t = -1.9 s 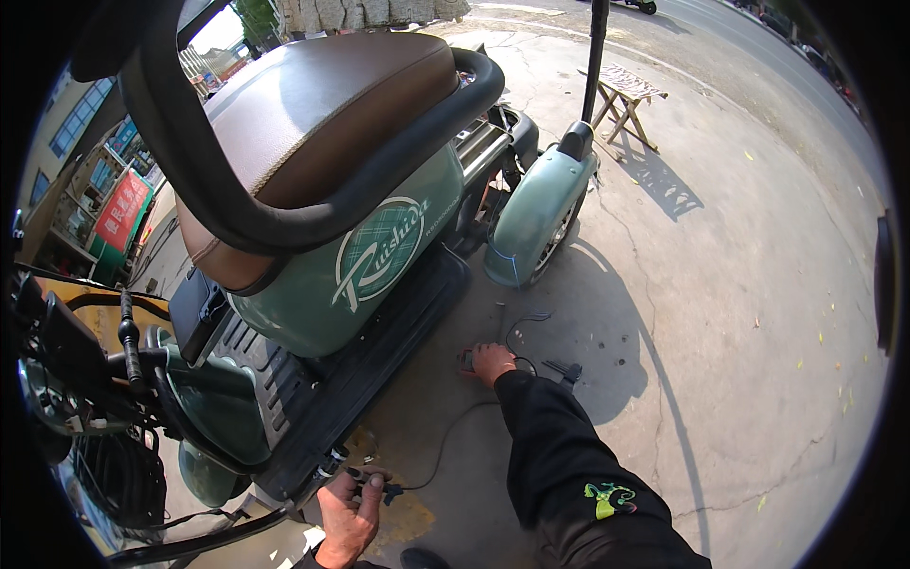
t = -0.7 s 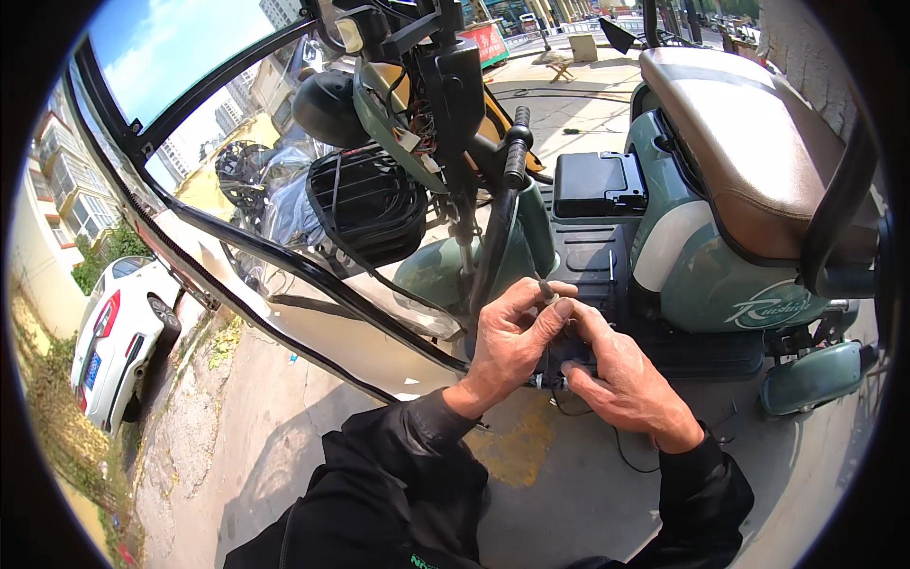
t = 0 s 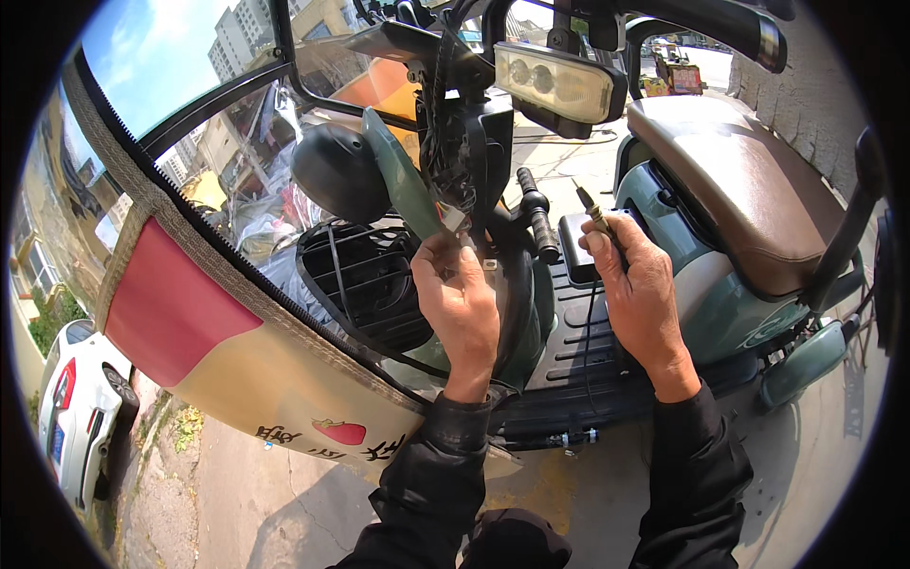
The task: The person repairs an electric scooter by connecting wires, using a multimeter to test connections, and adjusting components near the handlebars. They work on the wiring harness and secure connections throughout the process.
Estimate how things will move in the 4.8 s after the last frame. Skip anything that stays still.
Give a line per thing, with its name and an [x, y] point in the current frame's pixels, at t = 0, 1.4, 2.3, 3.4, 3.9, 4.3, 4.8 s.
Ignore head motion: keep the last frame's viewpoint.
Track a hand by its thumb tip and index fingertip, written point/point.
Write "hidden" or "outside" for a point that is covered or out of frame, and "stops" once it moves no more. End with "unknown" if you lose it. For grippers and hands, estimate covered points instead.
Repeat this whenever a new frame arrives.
black test probe with lead: [597, 218] [525, 236] [492, 217] [471, 218] [500, 215] stops
wire harness with white connector: [455, 222] [470, 202] [474, 202] [449, 208] [457, 198] stops
left hand: [463, 252]/[447, 239] [454, 207]/[445, 203] [455, 221]/[452, 213] [433, 187]/[443, 165] [416, 180]/[435, 177] [419, 167]/[425, 151] [426, 170]/[431, 150]
right hand: [591, 235]/[593, 235] [510, 234]/[501, 235] [469, 215]/[469, 205] [453, 207]/[452, 210] [471, 214]/[468, 216] [471, 213]/[466, 221] [471, 208]/[466, 212]

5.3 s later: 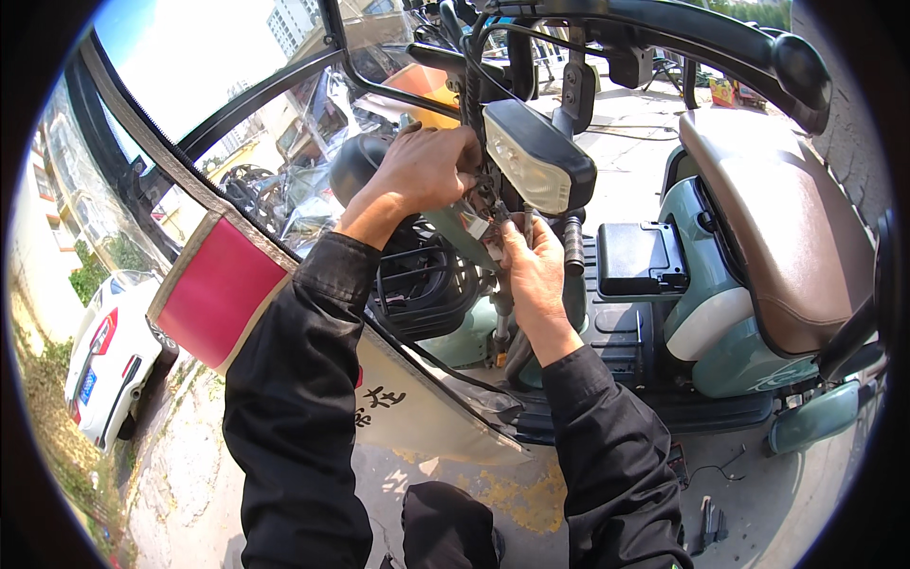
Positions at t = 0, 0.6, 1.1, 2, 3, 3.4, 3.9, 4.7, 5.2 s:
black test probe with lead: [529, 225] [524, 236] [513, 238] [515, 239] [512, 232] [517, 233] [516, 234] [523, 235] [515, 232]
wire harness with white connector: [492, 203] [492, 217] [492, 224] [492, 236] [491, 227] stops
left hand: [454, 169]/[468, 156] [459, 186]/[465, 182] [476, 189]/[461, 172] [480, 204]/[472, 181] [470, 173]/[469, 164] [476, 170]/[464, 152] [464, 170]/[462, 158] [468, 217]/[464, 193] [480, 215]/[475, 190]
right hand: [504, 219]/[499, 221] [501, 229]/[497, 227] [489, 230]/[487, 225] [493, 236]/[490, 232] [494, 236]/[491, 232] [497, 235]/[493, 234] [497, 236]/[494, 235] [504, 231]/[500, 229] [493, 226]/[493, 216]

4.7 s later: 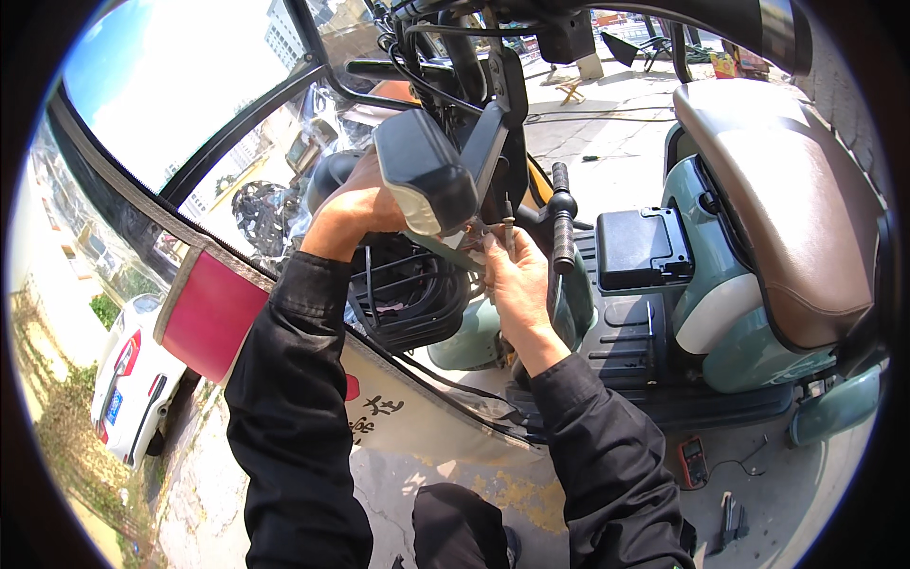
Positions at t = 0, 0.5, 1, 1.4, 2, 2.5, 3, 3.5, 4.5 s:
black test probe with lead: [509, 235] [499, 233] [512, 230] [509, 227] [509, 212] [503, 198] [509, 211] [506, 201] [521, 221]
wire harness with white connector: [476, 232] [478, 228] [480, 224] [477, 206] [482, 202] [483, 203] [483, 211] [484, 203] [481, 202]
left hand: [448, 223]/[442, 199] [457, 221]/[449, 195] [449, 186]/[452, 179] [472, 210]/[469, 199] [466, 204]/[466, 192] [467, 198]/[474, 187] [464, 202]/[472, 190] [477, 207]/[468, 178] [463, 199]/[479, 188]
right hand: [488, 233]/[485, 232] [475, 229]/[476, 218] [488, 222]/[487, 217] [485, 216]/[486, 212] [488, 214]/[489, 208] [494, 214]/[498, 213] [493, 224]/[493, 221] [491, 214]/[498, 213] [501, 232]/[499, 228]

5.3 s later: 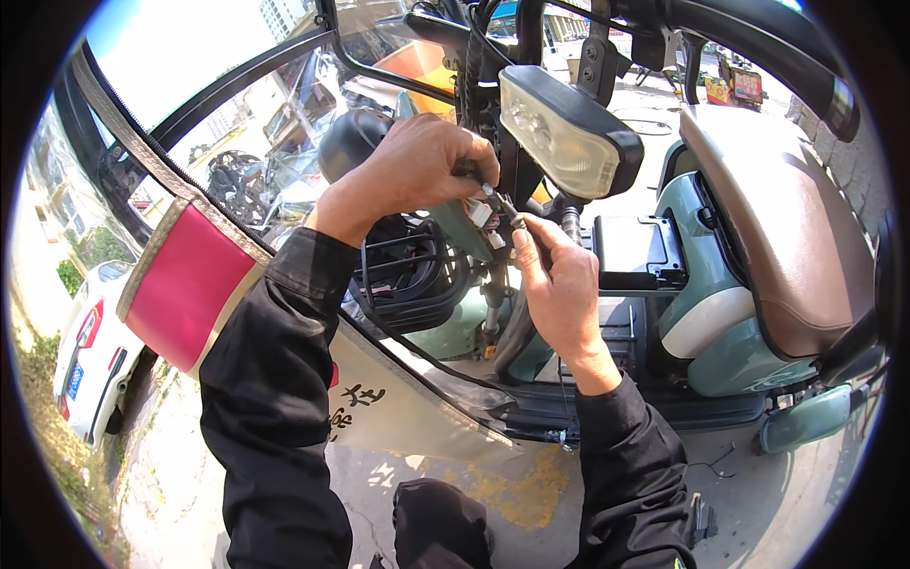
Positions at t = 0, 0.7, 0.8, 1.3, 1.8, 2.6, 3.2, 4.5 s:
black test probe with lead: [519, 225] [518, 224] [519, 227] [489, 218] [494, 218] [503, 218] [523, 221] [515, 219]
wire harness with white connector: [486, 188] [489, 192] [491, 193] [466, 196] [436, 172] [478, 193] [489, 194] [488, 192]
left hand: [476, 188]/[485, 174] [482, 181]/[488, 177] [486, 181]/[493, 176] [445, 191]/[455, 186] [425, 169]/[435, 166] [472, 193]/[482, 188] [478, 189]/[489, 184] [475, 190]/[484, 181]
right hand: [518, 237]/[521, 222] [515, 234]/[519, 217] [516, 235]/[522, 218] [493, 225]/[496, 231] [458, 223]/[460, 223] [504, 227]/[504, 240] [525, 232]/[528, 218] [520, 230]/[525, 211]

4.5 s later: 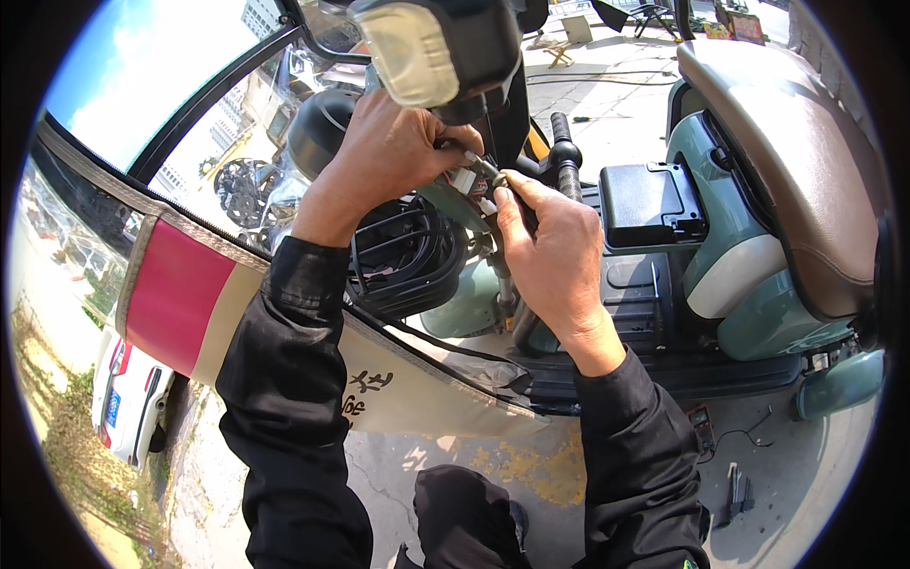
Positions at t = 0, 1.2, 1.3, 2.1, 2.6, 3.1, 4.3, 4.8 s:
black test probe with lead: [498, 181] [470, 168] [457, 158] [537, 146] [527, 166] [527, 172] [508, 184] [496, 178]
wire harness with white connector: [468, 156] [444, 153] [428, 146] [437, 127] [444, 112] [462, 123] [436, 164] [450, 174]
left hand: [454, 157]/[462, 145] [431, 155]/[442, 146] [418, 146]/[428, 139] [445, 133]/[454, 122] [441, 122]/[454, 101] [459, 133]/[467, 119] [413, 151]/[414, 153] [408, 161]/[415, 164]
right hand: [504, 192]/[509, 171] [486, 207]/[489, 209] [469, 202]/[474, 198] [535, 160]/[542, 166] [497, 156]/[491, 152] [505, 177]/[509, 165] [496, 196]/[493, 182] [475, 175]/[476, 178]

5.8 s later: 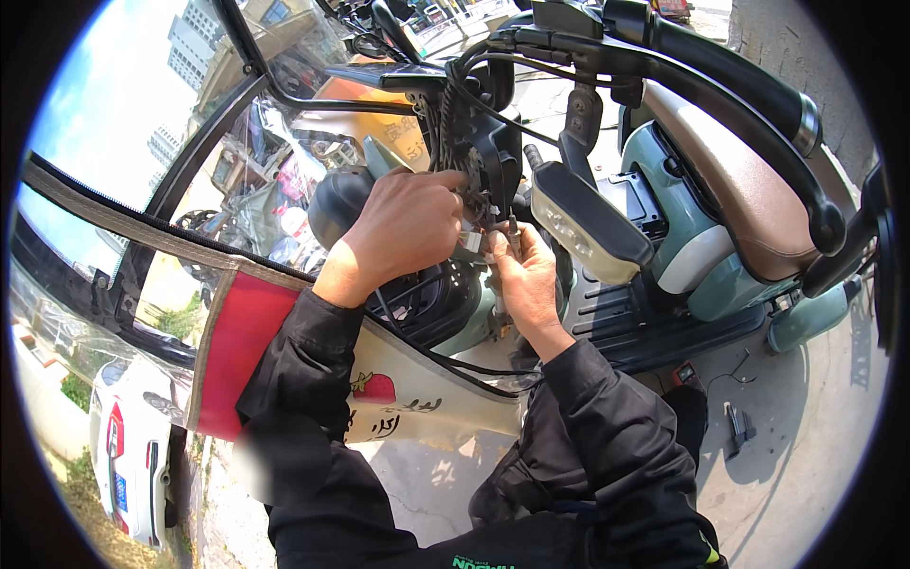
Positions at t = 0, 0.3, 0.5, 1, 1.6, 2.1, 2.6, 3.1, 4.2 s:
black test probe with lead: [515, 236] [516, 224] [508, 220] [507, 226] [501, 225] [501, 215] [496, 207] [488, 200] [511, 219]
wire harness with white connector: [475, 213] [472, 211] [476, 215] [475, 218] [467, 211] [465, 186] [469, 183] [468, 180] [475, 191]
left hand: [442, 217]/[447, 222] [442, 215]/[448, 217] [452, 206]/[448, 201] [439, 216]/[451, 223] [452, 199]/[447, 184] [457, 176]/[447, 174] [461, 173]/[449, 173] [464, 174]/[454, 175] [467, 193]/[467, 181]
right hand: [498, 234]/[495, 233] [486, 212]/[491, 227] [480, 219]/[489, 222] [484, 223]/[489, 223] [469, 219]/[473, 217] [479, 206]/[490, 197] [481, 203]/[482, 190] [473, 203]/[470, 202] [494, 229]/[486, 216]

